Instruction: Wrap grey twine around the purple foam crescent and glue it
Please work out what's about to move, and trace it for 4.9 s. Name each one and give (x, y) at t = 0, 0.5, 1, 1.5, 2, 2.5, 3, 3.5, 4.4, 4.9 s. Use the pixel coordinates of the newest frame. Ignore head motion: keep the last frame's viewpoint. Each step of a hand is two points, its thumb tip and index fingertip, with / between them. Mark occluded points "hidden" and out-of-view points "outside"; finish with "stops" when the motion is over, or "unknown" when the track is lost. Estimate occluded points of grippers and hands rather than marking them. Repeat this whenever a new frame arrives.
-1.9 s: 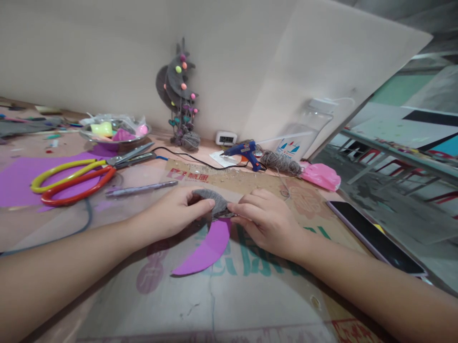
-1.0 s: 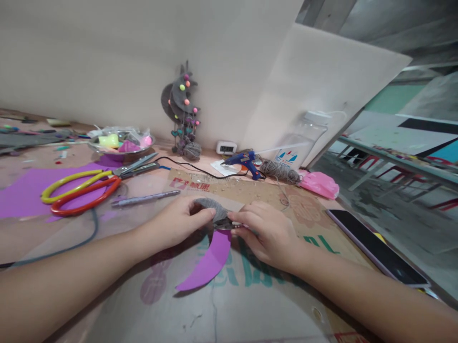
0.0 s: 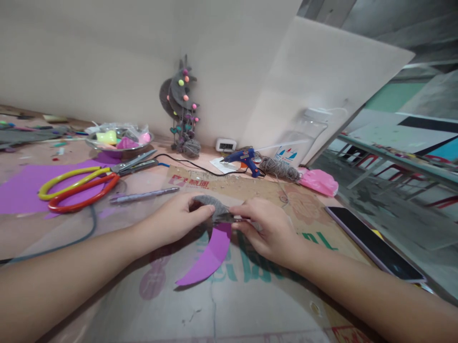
purple foam crescent partly wrapped in grey twine: (220, 236) (224, 223) (222, 219) (216, 224) (215, 221) (214, 221) (215, 219) (215, 220) (219, 218) (214, 212)
small pink thread snips: (232, 218) (253, 209) (254, 210) (258, 197) (258, 205) (252, 180) (239, 202) stops
blue hot glue gun: (244, 157) (244, 157) (244, 157) (244, 157) (244, 157) (244, 157) (244, 157) (243, 158) (254, 192) (274, 185)
left hand: (215, 209)/(210, 221) (215, 197)/(209, 213) (216, 193)/(207, 209) (213, 192)/(204, 204) (212, 192)/(204, 208) (210, 191)/(202, 207) (210, 192)/(202, 209) (211, 193)/(203, 211) (213, 191)/(207, 207) (214, 195)/(205, 206)
right hand: (237, 221)/(231, 214) (234, 209)/(241, 222) (232, 210)/(238, 223) (235, 201)/(228, 189) (238, 207)/(241, 214) (251, 185)/(245, 178) (268, 176)/(265, 173) (238, 166)/(244, 163) (235, 208)/(237, 199) (254, 192)/(252, 195)

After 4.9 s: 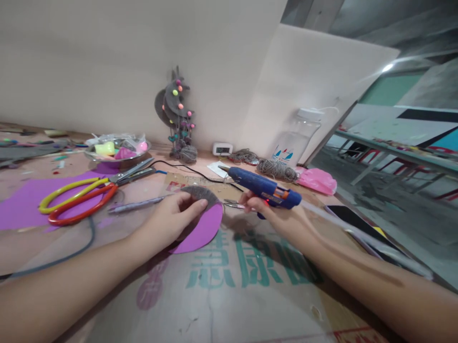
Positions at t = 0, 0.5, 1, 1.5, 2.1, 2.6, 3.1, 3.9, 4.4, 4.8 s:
purple foam crescent partly wrapped in grey twine: (210, 218) (204, 211) (203, 209) (203, 211) (204, 211) (205, 211) (206, 212) (204, 214) (206, 216) (208, 224)
blue hot glue gun: (265, 189) (257, 205) (253, 204) (253, 204) (253, 204) (252, 203) (266, 164) (236, 160) stops
left hand: (208, 201)/(201, 212) (202, 193)/(193, 207) (202, 193)/(194, 206) (202, 194)/(194, 207) (201, 193)/(193, 207) (201, 193)/(193, 207) (204, 192)/(195, 207) (204, 194)/(195, 207) (206, 197)/(201, 208) (208, 204)/(199, 214)
right hand: (246, 197)/(246, 199) (245, 211)/(250, 220) (241, 211)/(248, 220) (241, 211)/(248, 220) (241, 211)/(249, 220) (241, 206)/(246, 214) (255, 173)/(252, 177) (239, 166)/(242, 166) (222, 210)/(220, 173) (227, 208)/(228, 210)

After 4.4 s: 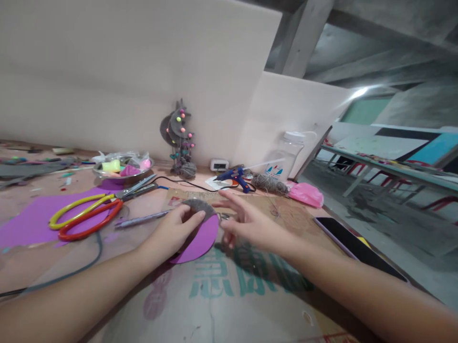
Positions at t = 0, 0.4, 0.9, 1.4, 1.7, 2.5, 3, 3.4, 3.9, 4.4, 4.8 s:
purple foam crescent partly wrapped in grey twine: (207, 230) (208, 237) (210, 241) (212, 233) (212, 229) (215, 228) (217, 231) (217, 243) (219, 242) (218, 236) (216, 235)
small pink thread snips: (226, 217) (226, 217) (226, 217) (226, 217) (226, 217) (226, 217) (226, 217) (226, 217) (231, 214) (248, 193) (241, 222)
left hand: (207, 212)/(202, 222) (209, 218)/(200, 228) (211, 222)/(201, 232) (210, 216)/(201, 226) (209, 212)/(200, 222) (209, 211)/(201, 229) (209, 215)/(204, 233) (210, 217)/(205, 223) (210, 216)/(203, 227) (209, 213)/(201, 222) (208, 212)/(201, 228)
right hand: (222, 223)/(219, 190) (226, 222)/(226, 224) (224, 219)/(226, 222) (233, 209)/(225, 202) (236, 213)/(235, 206) (224, 224)/(224, 234) (224, 222)/(230, 238) (238, 200)/(243, 219) (236, 216)/(232, 215) (243, 197)/(246, 199) (223, 230)/(229, 236)

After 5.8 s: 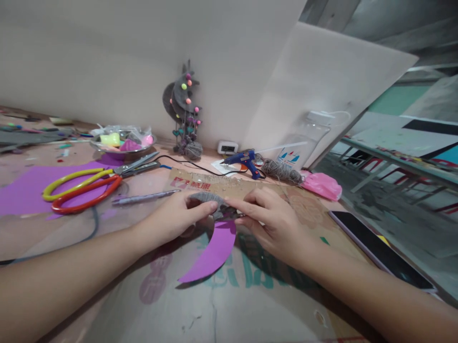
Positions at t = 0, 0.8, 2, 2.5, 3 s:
right hand: (240, 215)/(226, 201) (242, 216)/(237, 213) (239, 219)/(235, 213) (238, 221)/(233, 216) (235, 220)/(233, 217)

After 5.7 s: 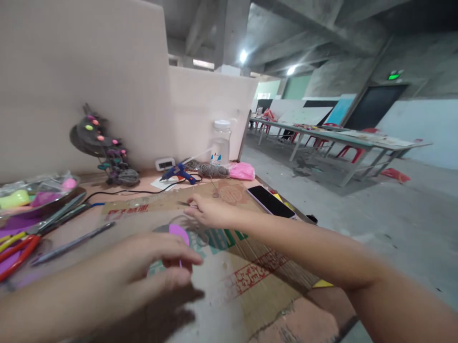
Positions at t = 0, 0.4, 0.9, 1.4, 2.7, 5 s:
small pink thread snips: (188, 204) (193, 216) stops
pink tissue pack: (242, 171) (240, 171) (235, 170) (204, 221) (234, 183) (238, 171)
crumpled white tissue: hidden hidden hidden (206, 211) (165, 202) (169, 244)
left hand: (191, 273)/(200, 263) (186, 239)/(193, 239) (189, 198)/(195, 194) (202, 207)/(200, 202) (165, 183)/(167, 171) (153, 271)/(165, 254)
right hand: (181, 216)/(186, 208) (237, 168)/(237, 161) (244, 174)/(242, 177) (212, 224)/(211, 225) (238, 186)/(238, 189) (175, 244)/(160, 243)

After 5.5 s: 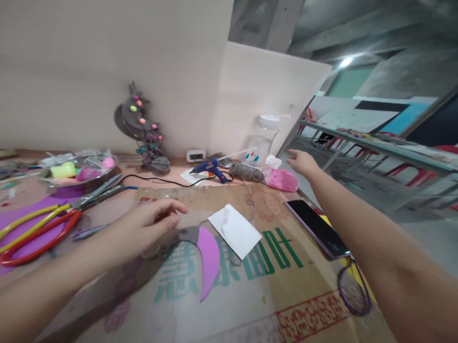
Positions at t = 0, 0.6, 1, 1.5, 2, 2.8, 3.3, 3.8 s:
purple foam crescent partly wrapped in grey twine: (208, 247) (192, 247) (192, 233) (184, 231) (171, 220) (145, 222) (114, 224) (124, 199)
small pink thread snips: hidden hidden (214, 236) (214, 236) (217, 233) (220, 230) (221, 185) (217, 202)
flat folded white tissue: (235, 231) (231, 237) (230, 223) (275, 207) (267, 211) stops
left hand: (182, 217)/(187, 217) (180, 232)/(184, 229) (181, 223)/(182, 217) (172, 210)/(171, 217) (162, 200)/(160, 208) unknown
right hand: (288, 159)/(287, 153) (234, 218)/(233, 204) (233, 214)/(222, 194) (263, 183)/(260, 175) (181, 213)/(187, 221) (228, 227)/(224, 224) (222, 185)/(218, 184) (171, 308)/(171, 243)

